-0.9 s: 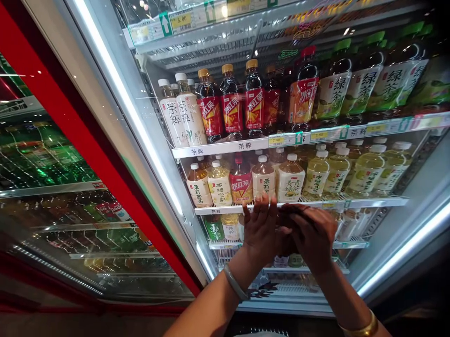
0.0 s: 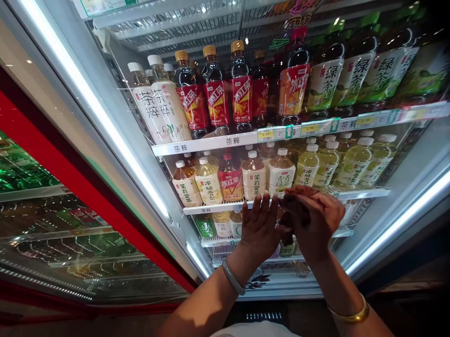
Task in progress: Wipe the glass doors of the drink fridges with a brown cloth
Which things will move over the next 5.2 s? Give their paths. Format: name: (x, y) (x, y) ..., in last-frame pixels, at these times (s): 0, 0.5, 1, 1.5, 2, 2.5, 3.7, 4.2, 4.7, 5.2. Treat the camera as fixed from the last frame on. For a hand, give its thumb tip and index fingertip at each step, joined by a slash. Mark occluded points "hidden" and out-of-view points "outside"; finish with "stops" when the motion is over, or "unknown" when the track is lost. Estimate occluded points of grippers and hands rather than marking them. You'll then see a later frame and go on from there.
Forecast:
brown cloth: (295, 208) (303, 214) (294, 220) (306, 194) (354, 192) (353, 198) (430, 161) (386, 188) (371, 204) (373, 191)
left hand: (286, 224)/(274, 198) (287, 231)/(277, 202) (290, 237)/(277, 202) (294, 230)/(277, 200) (337, 222)/(320, 191) (318, 207)/(335, 186) (332, 197)/(339, 169) (333, 195)/(340, 169) (329, 198)/(341, 171) (333, 197)/(340, 169)
right hand: (293, 201)/(298, 194) (309, 208)/(311, 200) (293, 224)/(296, 216) (309, 191)/(312, 184) (345, 188)/(351, 183) (348, 204)/(349, 200) (403, 167)/(424, 161) (381, 194)/(386, 188) (362, 202)/(372, 194) (363, 189)/(370, 183)

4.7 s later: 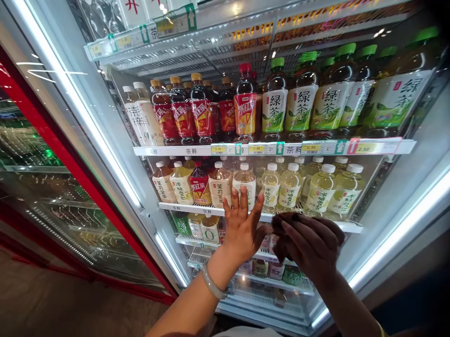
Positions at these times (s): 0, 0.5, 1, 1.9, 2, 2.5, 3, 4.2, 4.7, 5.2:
brown cloth: (288, 234) (287, 221) (292, 206) (301, 249) (307, 247) (302, 249) (342, 216) (316, 251) (261, 247) hidden
left hand: (263, 220)/(260, 195) (266, 219)/(261, 194) (263, 214)/(262, 195) (263, 216)/(262, 197) (263, 216)/(262, 197) (286, 227)/(295, 211) (281, 224)/(297, 211) (278, 230)/(289, 212) (242, 222)/(247, 202) (202, 215)/(198, 196)
right hand: (288, 230)/(286, 223) (284, 217)/(283, 212) (288, 205)/(289, 199) (300, 237)/(302, 234) (305, 232)/(308, 230) (304, 236)/(306, 234) (343, 205)/(352, 199) (312, 240)/(319, 240) (265, 237)/(263, 237) unknown

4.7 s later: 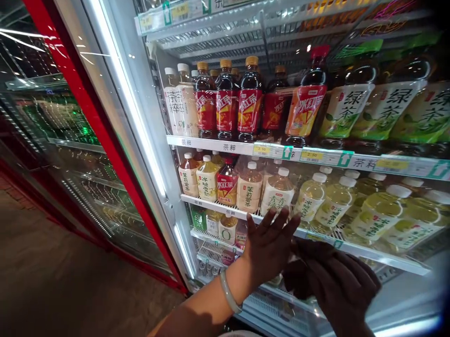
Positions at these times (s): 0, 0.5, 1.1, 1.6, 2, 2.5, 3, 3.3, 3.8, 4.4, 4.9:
brown cloth: (304, 270) hidden hidden (204, 206) (197, 237) (178, 235) (171, 220) (169, 222) (162, 224) (158, 233) (140, 207)
left hand: (283, 237)/(296, 216) (236, 220)/(239, 200) (196, 213)/(192, 193) (183, 217)/(179, 200) (174, 223)/(172, 208) (173, 229)/(172, 214) (171, 225)/(167, 209) (165, 228)/(163, 212) (157, 225)/(148, 208) (154, 221)/(141, 204) (146, 187)/(123, 165)

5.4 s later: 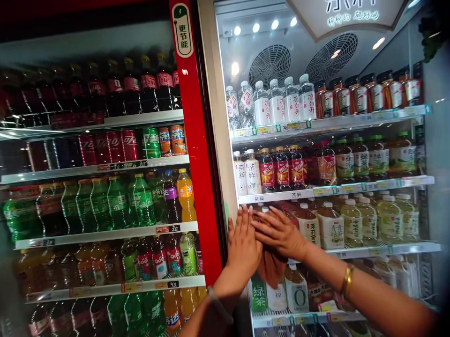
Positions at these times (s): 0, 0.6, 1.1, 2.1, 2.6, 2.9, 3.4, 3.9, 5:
brown cloth: (272, 260) (266, 211) (279, 213) (273, 181) (280, 170) (291, 179) (295, 183) (294, 189) (291, 189)
left hand: (252, 232)/(251, 209) (262, 211)/(262, 191) (277, 193)/(271, 171) (279, 166)/(278, 155) (286, 151)/(286, 141) (297, 171)/(299, 160) (297, 175)/(300, 166) (296, 183)/(301, 172) (295, 179)/(299, 171)
right hand: (263, 237)/(252, 233) (265, 208)/(255, 195) unknown

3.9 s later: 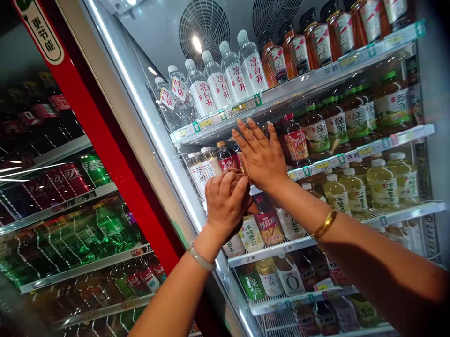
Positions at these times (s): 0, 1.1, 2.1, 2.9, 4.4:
brown cloth: (240, 195) (236, 195) (234, 175) (253, 186) (269, 192)
left hand: (245, 185)/(244, 173) (241, 181)/(242, 171) (236, 150)/(233, 138) (261, 172)/(262, 160) (273, 181)/(278, 176)
right hand: (242, 154)/(232, 126) (241, 153)/(232, 127) (255, 146)/(242, 123) (260, 138)/(249, 116) (265, 133)/(259, 109)

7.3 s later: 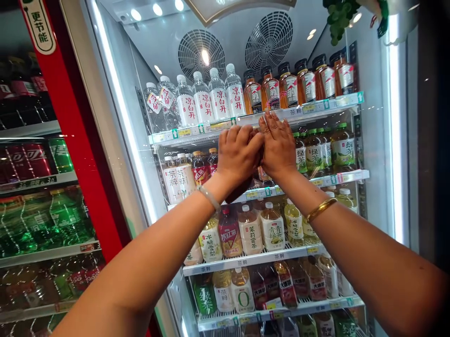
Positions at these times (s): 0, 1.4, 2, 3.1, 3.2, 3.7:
brown cloth: (243, 180) (246, 187) (249, 192) (247, 173) (252, 171) (293, 149)
left hand: (258, 145)/(258, 136) (255, 161)/(257, 146) (257, 163)/(261, 141) (254, 137)/(260, 116) (258, 137)/(264, 115) (301, 112)/(299, 94)
right hand: (261, 137)/(257, 113) (260, 138)/(255, 117) (260, 138)/(255, 118) (285, 122)/(283, 101) (285, 122)/(283, 102) (307, 113)/(297, 95)

